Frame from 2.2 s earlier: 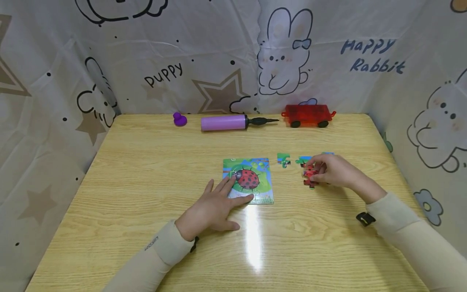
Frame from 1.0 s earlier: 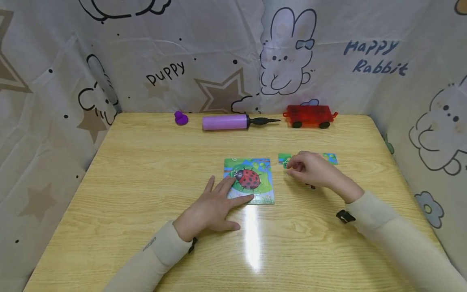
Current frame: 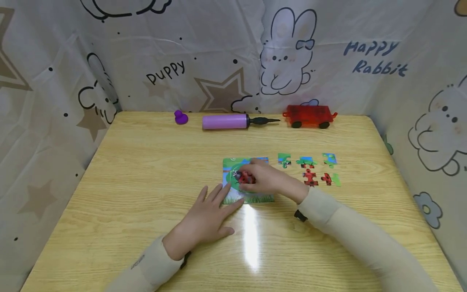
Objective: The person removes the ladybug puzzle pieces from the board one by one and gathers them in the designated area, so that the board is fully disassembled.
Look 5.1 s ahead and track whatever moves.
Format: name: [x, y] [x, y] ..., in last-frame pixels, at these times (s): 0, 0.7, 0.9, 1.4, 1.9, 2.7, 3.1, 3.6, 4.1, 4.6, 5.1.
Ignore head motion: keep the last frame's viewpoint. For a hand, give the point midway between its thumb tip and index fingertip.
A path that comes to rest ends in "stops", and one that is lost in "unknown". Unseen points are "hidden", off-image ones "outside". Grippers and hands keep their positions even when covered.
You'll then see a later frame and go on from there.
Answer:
green ladybug-head puzzle piece: [231, 179] [231, 179] [232, 179] [232, 179] [232, 179] [245, 173] [275, 170] [289, 175] stops
right hand: [238, 179] [237, 182] [237, 180] [238, 179] [239, 185] [247, 169] [275, 165] [290, 174] [288, 176] [286, 176] [264, 181]

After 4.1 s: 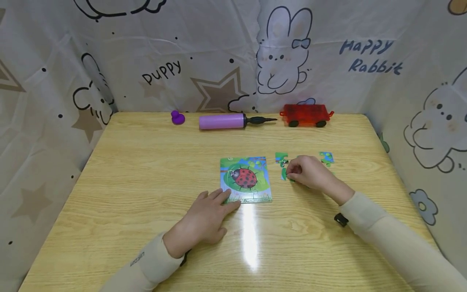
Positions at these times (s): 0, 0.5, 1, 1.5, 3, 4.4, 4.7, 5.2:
light green and white corner puzzle piece: [263, 194] [263, 194] [263, 194] [260, 195] [263, 190] [339, 198] stops
left hand: [232, 214] [239, 212] [239, 212] [243, 212] stops
right hand: [286, 175] [284, 175] [261, 181] [254, 190] [257, 189] [331, 195] [331, 195] [329, 192]

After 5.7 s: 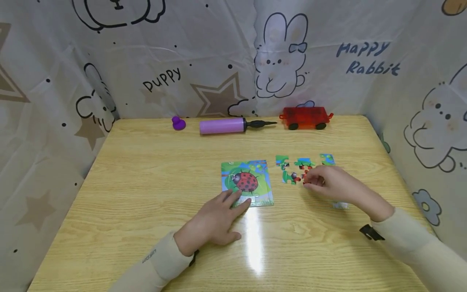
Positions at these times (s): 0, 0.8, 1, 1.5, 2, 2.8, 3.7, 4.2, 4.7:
green and white edge puzzle piece with red tab: [247, 197] [247, 197] [245, 199] [246, 198] [247, 196] [279, 192] [311, 202] stops
right hand: [303, 185] [249, 191] [245, 194] [245, 197] [245, 196] [278, 191] [307, 201] [310, 194] [293, 189]

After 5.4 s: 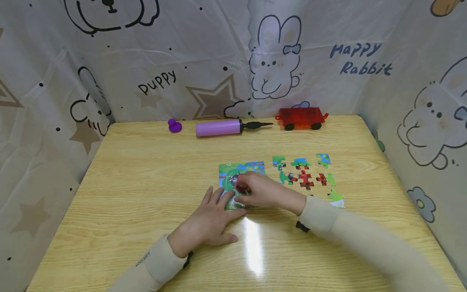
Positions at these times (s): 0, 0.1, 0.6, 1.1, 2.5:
green and pale blue corner puzzle piece: [232, 203] [232, 203] [231, 202] [232, 200] [286, 198]
right hand: [236, 194] [232, 195] [229, 195] [233, 191] [282, 195]

